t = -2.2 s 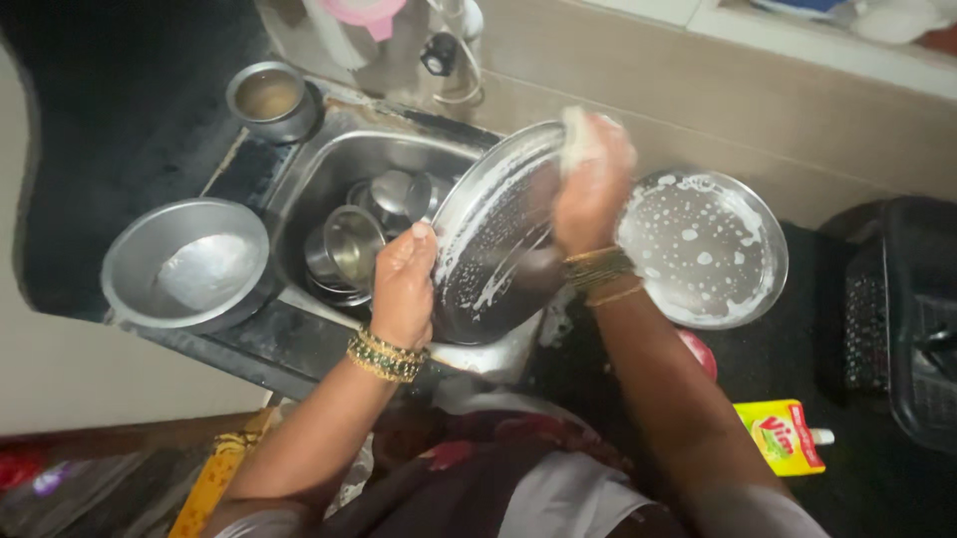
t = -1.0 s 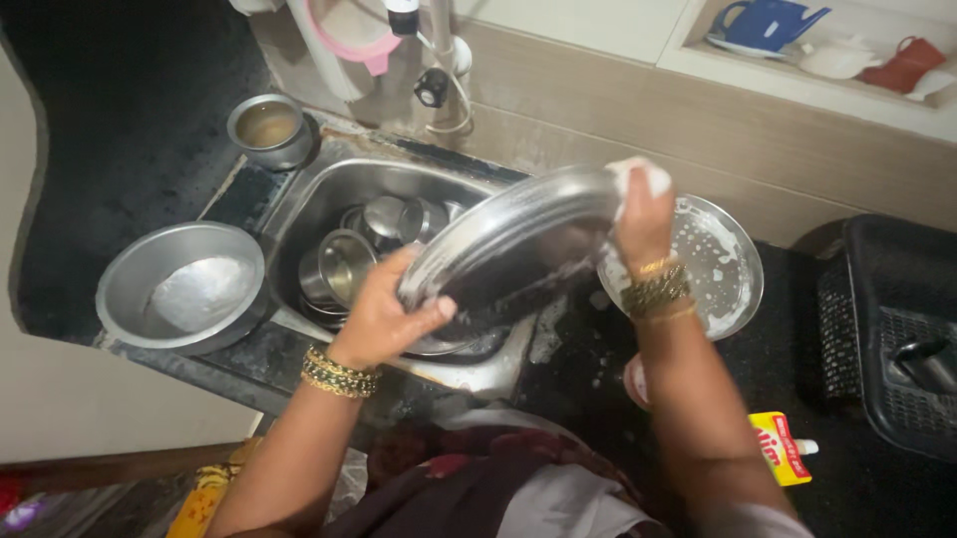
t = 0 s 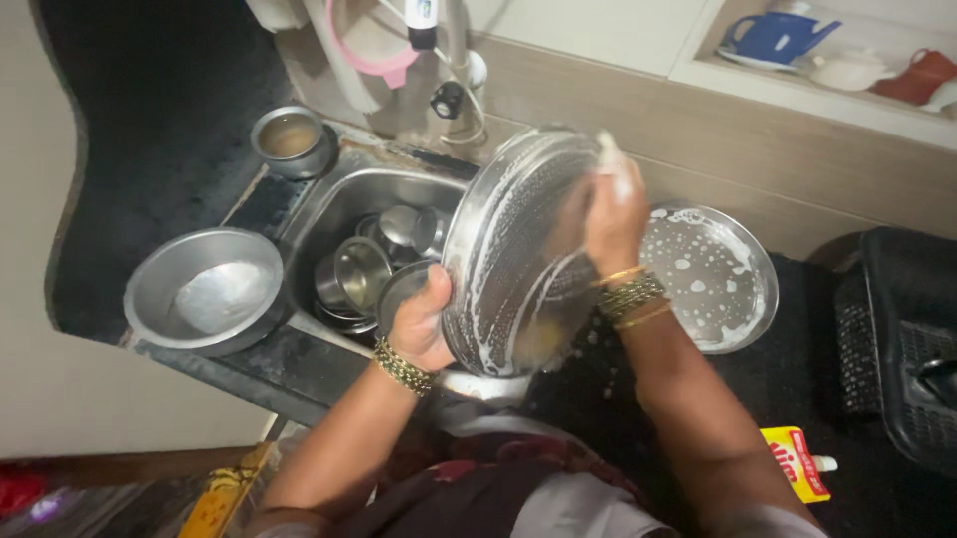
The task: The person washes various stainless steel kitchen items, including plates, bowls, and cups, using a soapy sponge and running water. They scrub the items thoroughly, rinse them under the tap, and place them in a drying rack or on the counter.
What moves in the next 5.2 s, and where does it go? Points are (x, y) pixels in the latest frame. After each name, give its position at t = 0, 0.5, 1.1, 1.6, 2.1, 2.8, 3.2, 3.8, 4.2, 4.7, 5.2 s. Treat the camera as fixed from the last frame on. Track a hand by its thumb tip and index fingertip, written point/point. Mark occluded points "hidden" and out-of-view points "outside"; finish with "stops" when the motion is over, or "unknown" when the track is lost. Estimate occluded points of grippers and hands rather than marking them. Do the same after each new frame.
large steel plate: (526, 251) (562, 274) (526, 251) (521, 272) (524, 274) (527, 255) (499, 221) (521, 230) (561, 255) (576, 268) (553, 239)
soapy pale sponge: (612, 161) (497, 288) (597, 174) (615, 212) (540, 213) (486, 232) (538, 287) (480, 300) (605, 197) (513, 243) (491, 294)
left hand: (436, 270)/(497, 261) (489, 299)/(517, 291) (450, 256)/(495, 248) (419, 245)/(444, 240) (465, 255)/(483, 238) (457, 243)/(472, 223) (421, 228)/(442, 219) (442, 233)/(458, 230) (476, 250)/(495, 250) (484, 254)/(501, 244) (460, 225)/(470, 235)
right hand: (609, 162)/(600, 140) (507, 239)/(508, 205) (586, 188)/(595, 145) (638, 194)/(615, 194) (519, 234)/(537, 184) (469, 264)/(469, 210) (532, 296)/(530, 282) (488, 317)/(480, 300) (575, 225)/(600, 189) (504, 280)/(502, 231) (500, 355)/(500, 317)

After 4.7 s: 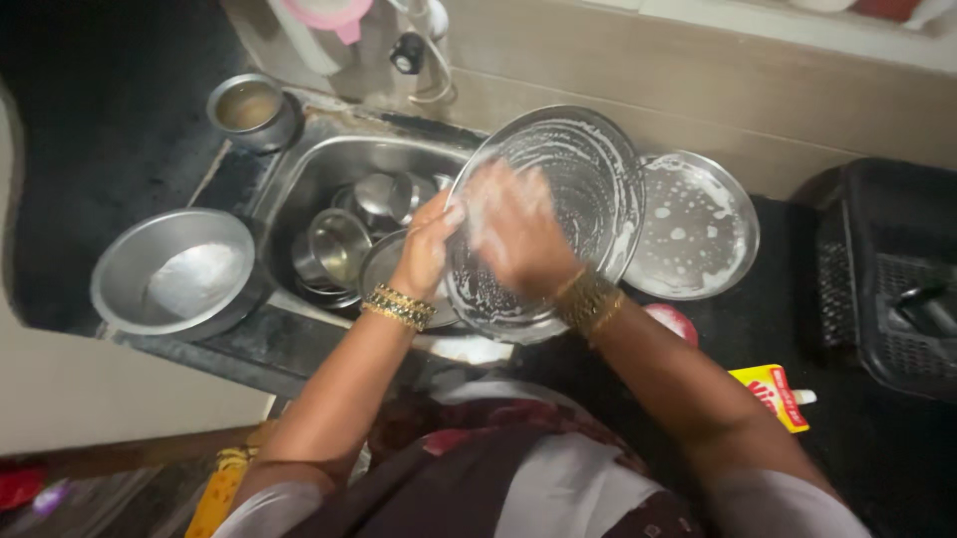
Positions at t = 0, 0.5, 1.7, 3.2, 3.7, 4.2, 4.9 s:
large steel plate: (546, 224) (520, 193) (557, 219) (683, 232) stops
large steel plate: (392, 273) (392, 273) (392, 273) (453, 227) (495, 246) (503, 280) (528, 240)
soapy pale sponge: (486, 202) (466, 258) (566, 307) (641, 286) (565, 169) (519, 192) (492, 162)
left hand: (455, 216)/(473, 204) (429, 187)/(440, 196) (476, 193)/(500, 192) (435, 252)/(435, 224) (463, 293)/(454, 262) (458, 284)/(493, 258) (457, 228)/(492, 223)
right hand: (479, 242)/(473, 190) (480, 320)/(478, 281) (583, 335)/(572, 310) (647, 287)/(640, 265) (557, 177)/(545, 165) (536, 189)/(530, 184) (499, 200)/(485, 170)

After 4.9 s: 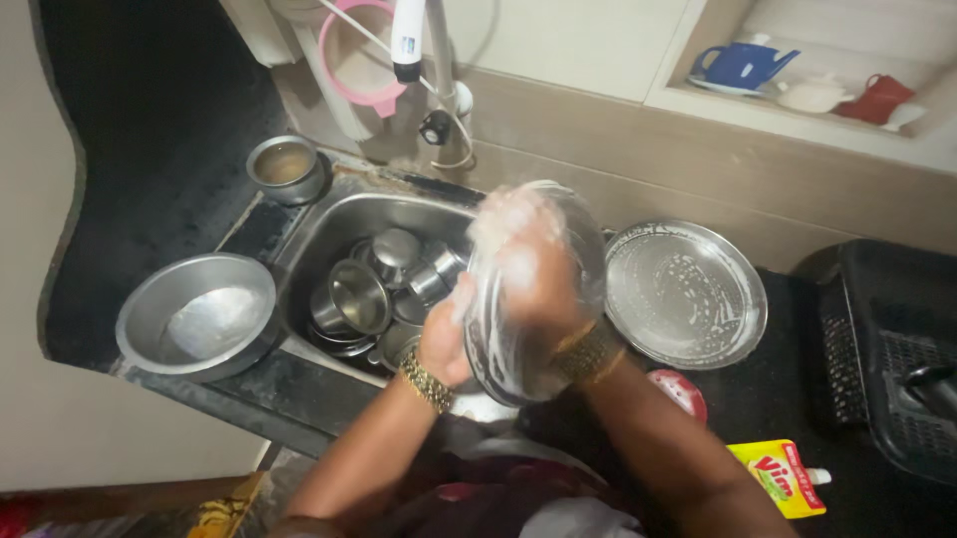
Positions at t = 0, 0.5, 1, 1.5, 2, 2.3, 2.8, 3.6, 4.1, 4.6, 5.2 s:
large steel plate: (534, 294) (520, 311) (510, 275) (516, 261) (544, 286) (495, 259) (498, 267) (540, 290) (530, 265) (485, 246) (484, 244)
soapy pale sponge: (505, 221) (587, 213) (585, 231) (610, 225) (499, 272) (557, 261) (615, 232) (501, 247) (540, 229) (553, 310) (508, 300)
left hand: (469, 280)/(502, 276) (451, 318)/(491, 303) (433, 269)/(490, 264) (428, 278)/(483, 263) (487, 298)/(516, 283) (418, 253)/(469, 243) (385, 260)/(438, 250) (460, 275)/(471, 266) (458, 268)/(469, 254) (389, 229)/(410, 223) (410, 242)/(425, 231)
right hand: (510, 255)/(498, 228) (596, 209)/(579, 207) (567, 232)/(572, 197) (606, 208)/(587, 200) (505, 263)/(506, 233) (538, 276)/(544, 237) (612, 214)/(593, 220) (490, 296)/(500, 257) (507, 258)/(532, 222) (528, 319)/(542, 315) (500, 326)/(494, 303)

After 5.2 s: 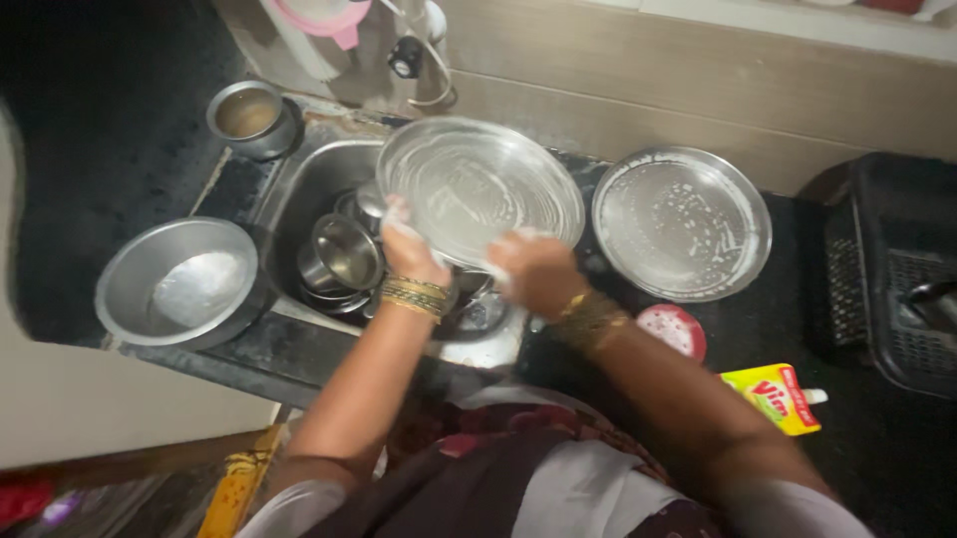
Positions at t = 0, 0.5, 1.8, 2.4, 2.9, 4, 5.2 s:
large steel plate: (480, 194) (554, 214) (508, 175) (470, 215) (490, 196) (563, 218) (681, 246)
soapy pale sponge: (508, 254) (579, 131) (482, 278) (549, 270) (545, 259) (596, 144) (650, 366)
left hand: (400, 197)/(415, 184) (467, 212)/(475, 215) (408, 176)/(423, 171) (379, 194)/(404, 185) (406, 201)/(429, 199) (474, 199)/(491, 201) (535, 274)/(543, 278)
right hand: (501, 282)/(493, 258) (536, 171)/(562, 128) (482, 305)/(465, 286) (535, 280)/(545, 270) (534, 265)/(526, 250) (562, 190)/(585, 151) (638, 375)/(644, 357)

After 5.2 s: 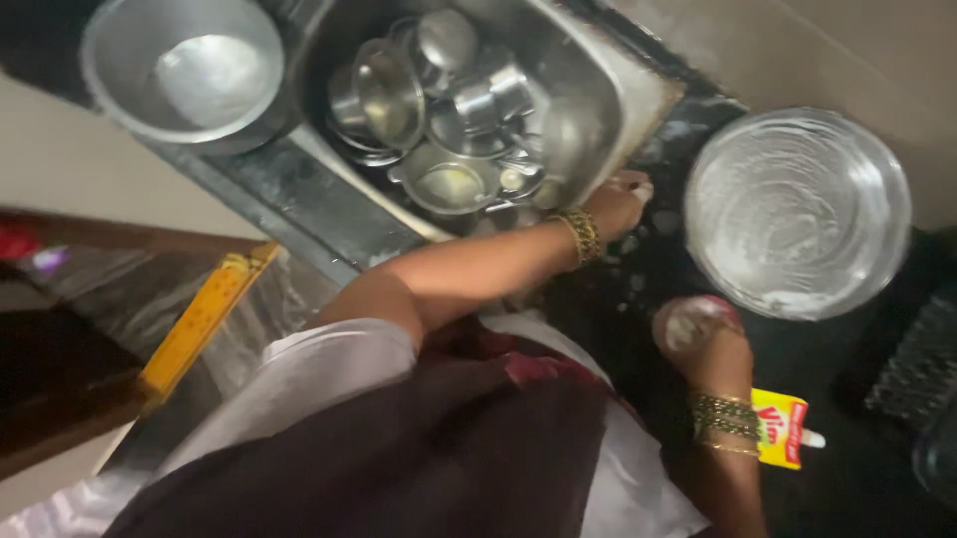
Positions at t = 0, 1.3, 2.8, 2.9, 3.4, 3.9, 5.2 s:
small steel plate: (573, 142) (566, 154) (638, 157) (646, 150) (640, 131) (606, 149) (619, 132)
soapy pale sponge: (691, 326) (668, 205) (671, 143) (596, 156) (585, 166) (711, 135) (571, 172)
left hand: (599, 189)/(605, 196) (511, 130)/(521, 119) (557, 119)/(616, 133) (566, 106)/(622, 126) (539, 91)/(617, 116) (499, 77)/(565, 92) (536, 91)/(550, 81)
right hand: (674, 331)/(687, 314) (655, 207)/(659, 183) (651, 153)/(677, 98) (584, 192)/(610, 140) (563, 218)/(592, 166) (689, 149)/(694, 127) (563, 224)/(562, 168)

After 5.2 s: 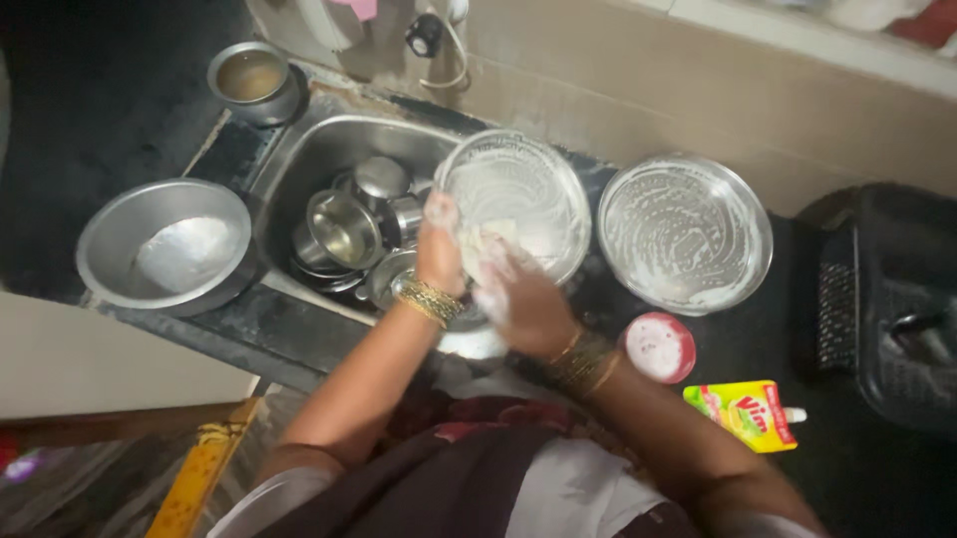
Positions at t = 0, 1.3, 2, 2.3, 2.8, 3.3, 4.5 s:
small steel plate: (511, 212) (532, 235) (639, 224) (631, 229) stops
soapy pale sponge: (487, 251) (513, 195) (662, 253) (659, 297) (659, 375) hidden (638, 348)
small rimmed steel pot: (338, 232) (338, 232) (338, 232) (338, 232) (313, 252) (369, 219) (355, 183)
steel spoon: hidden hidden (432, 243) (435, 240) (420, 266) stops
left hand: (448, 196)/(459, 185) (487, 209)/(488, 216) (409, 241)/(416, 259) (442, 262)/(430, 260) (347, 259)/(344, 256) (313, 196)/(323, 232) (371, 162)/(361, 156)
right hand: (495, 294)/(479, 249) (502, 267)/(501, 260) (681, 284)/(684, 254) (669, 305)/(669, 288) (668, 387)/(663, 364) (538, 241)/(538, 204) (421, 150)/(425, 160)

